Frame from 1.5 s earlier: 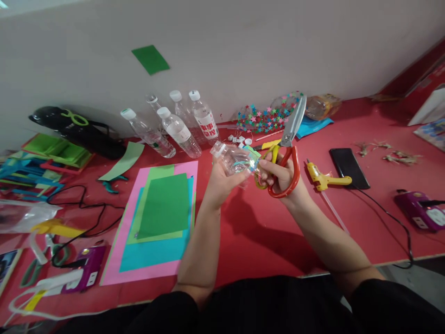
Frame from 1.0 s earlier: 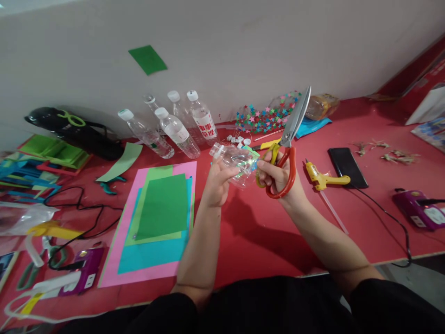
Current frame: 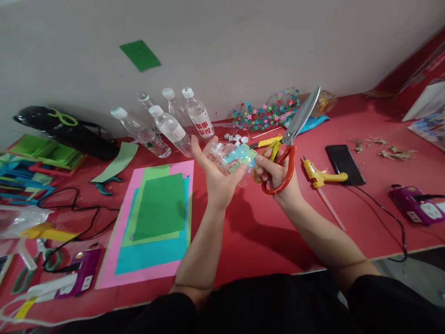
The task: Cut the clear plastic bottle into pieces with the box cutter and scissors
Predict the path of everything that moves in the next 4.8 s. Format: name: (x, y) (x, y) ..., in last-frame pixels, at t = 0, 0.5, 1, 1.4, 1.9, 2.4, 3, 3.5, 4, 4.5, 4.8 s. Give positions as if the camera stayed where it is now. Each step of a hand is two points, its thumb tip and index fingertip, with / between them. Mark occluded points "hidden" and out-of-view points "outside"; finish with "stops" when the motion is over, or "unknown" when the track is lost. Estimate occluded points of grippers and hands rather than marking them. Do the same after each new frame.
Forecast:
red and yellow handled scissors: (286, 145) (282, 149) (273, 148) (271, 148) (267, 144) (266, 144) (249, 157) (256, 154) (266, 145) (276, 143) (272, 145)
left hand: (251, 164)/(204, 134) (231, 153)/(215, 136) (228, 152)/(222, 147) (224, 151)/(215, 142) (245, 156)/(230, 150) (239, 160)/(233, 151) (241, 164)/(238, 147) (244, 162)/(238, 147) (237, 159)/(231, 147) (246, 162)/(234, 148) (239, 156)/(231, 148)
right hand: (256, 156)/(267, 157) (250, 161)/(262, 162) (247, 164)/(257, 166) (245, 164)/(257, 164) (241, 167)/(257, 161) (243, 166)/(257, 162) (244, 176)/(251, 170) (248, 173)/(259, 168) (248, 161)/(262, 159) (255, 159)/(266, 157) (250, 161)/(261, 158)

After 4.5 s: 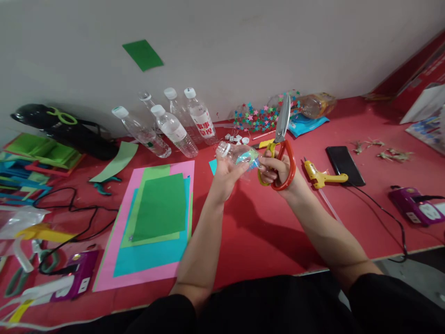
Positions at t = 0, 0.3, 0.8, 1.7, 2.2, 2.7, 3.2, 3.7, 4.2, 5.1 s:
cut clear plastic bottle top: (238, 157) (236, 158) (228, 157) (193, 154) stops
red and yellow handled scissors: (279, 144) (275, 145) (263, 149) (247, 188) stops
left hand: (249, 163)/(237, 148) (243, 156)/(234, 148) (229, 148)/(224, 149) (185, 142)/(194, 144) (185, 145)/(194, 146) (186, 144)/(190, 146) (186, 144)/(189, 146) (186, 145)/(187, 146) (186, 146)/(183, 145) (189, 147)/(189, 144)
right hand: (259, 159)/(268, 158) (253, 162)/(264, 159) (250, 163)/(258, 169) (243, 205)/(264, 204) (241, 209)/(262, 207) (241, 205)/(259, 206) (240, 203)/(259, 205) (239, 204)/(258, 204) (238, 203)/(259, 202) (240, 204)/(260, 206)

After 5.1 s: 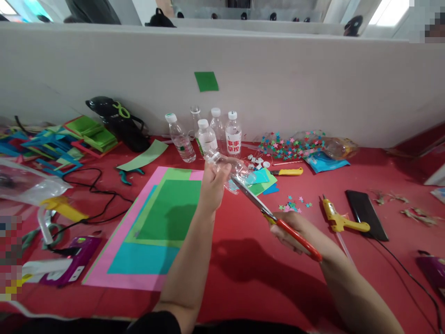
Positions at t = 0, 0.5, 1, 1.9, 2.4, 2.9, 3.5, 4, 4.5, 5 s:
cut clear plastic bottle top: (231, 169) (235, 171) (237, 173) (237, 174) (236, 173) (236, 173) (231, 170) (266, 188) stops
red and yellow handled scissors: (270, 215) (270, 215) (269, 214) (270, 215) (270, 215) (272, 215) (277, 206) (309, 182) (311, 184) (307, 185)
left hand: (231, 163)/(231, 160) (238, 166)/(232, 158) (243, 169)/(238, 164) (242, 170)/(243, 167) (246, 173)/(246, 171) (245, 174)/(246, 170) (237, 165)/(232, 159) (270, 197)/(268, 177) (264, 189)/(267, 177) (265, 189)/(264, 178)
right hand: (265, 229)/(283, 236) (267, 226)/(283, 234) (266, 225)/(283, 235) (267, 227)/(279, 236) (268, 225)/(280, 235) (264, 227)/(280, 236) (274, 216)/(283, 229) (285, 192)/(294, 202) (283, 194)/(293, 201) (279, 196)/(291, 203)

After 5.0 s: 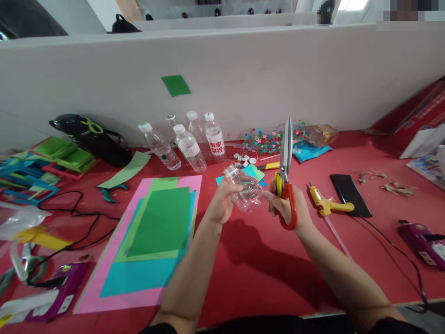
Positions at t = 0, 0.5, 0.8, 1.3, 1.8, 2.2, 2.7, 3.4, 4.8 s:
cut clear plastic bottle top: (244, 186) (244, 185) (243, 182) (244, 181) (249, 183) (250, 184) (247, 184) (249, 184) (225, 199)
red and yellow handled scissors: (284, 176) (284, 176) (288, 175) (293, 177) (288, 178) (277, 187) (263, 190) (269, 186) (269, 227)
left hand: (244, 187)/(244, 176) (245, 193)/(244, 175) (248, 183)/(245, 175) (253, 180)/(245, 172) (261, 192)/(252, 177) (264, 191)/(256, 179) (261, 191)/(253, 177) (260, 188)/(249, 176) (227, 192)/(225, 192)
right hand: (259, 192)/(273, 196) (259, 190)/(272, 195) (261, 188)/(272, 190) (265, 188)/(274, 192) (261, 191)/(272, 193) (259, 196)/(267, 198) (258, 204)/(262, 203) (257, 199)/(265, 199) (266, 241)/(280, 243)

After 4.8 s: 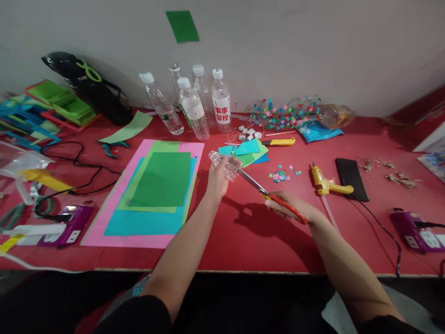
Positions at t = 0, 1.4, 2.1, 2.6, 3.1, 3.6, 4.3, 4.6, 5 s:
red and yellow handled scissors: (266, 194) (258, 195) stops
right hand: (262, 205)/(275, 210) (253, 205)/(265, 212) (251, 205)/(264, 211) (250, 206)/(264, 212) (254, 203)/(265, 216) (252, 203)/(261, 215) stops

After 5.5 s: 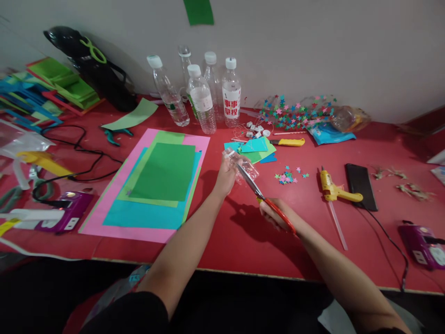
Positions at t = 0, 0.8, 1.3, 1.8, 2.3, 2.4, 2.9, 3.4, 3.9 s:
left hand: (245, 159)/(238, 157) (242, 171)/(241, 156) (238, 164)/(241, 160) (238, 162)/(239, 161) (237, 165)/(237, 162) (238, 164)/(237, 161) (238, 162)/(238, 158) (240, 164)/(238, 157) (240, 166)/(237, 158)
right hand: (255, 204)/(266, 215) (268, 196)/(270, 216) (266, 197)/(269, 216) (264, 197)/(268, 215) (264, 200)/(268, 219) (264, 199)/(268, 218) (259, 204)/(267, 217) stops

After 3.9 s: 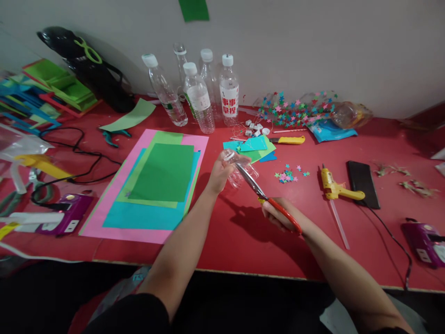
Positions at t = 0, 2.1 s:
red and yellow handled scissors: (264, 197) (286, 175)
right hand: (259, 204)/(269, 217) (270, 183)/(277, 193)

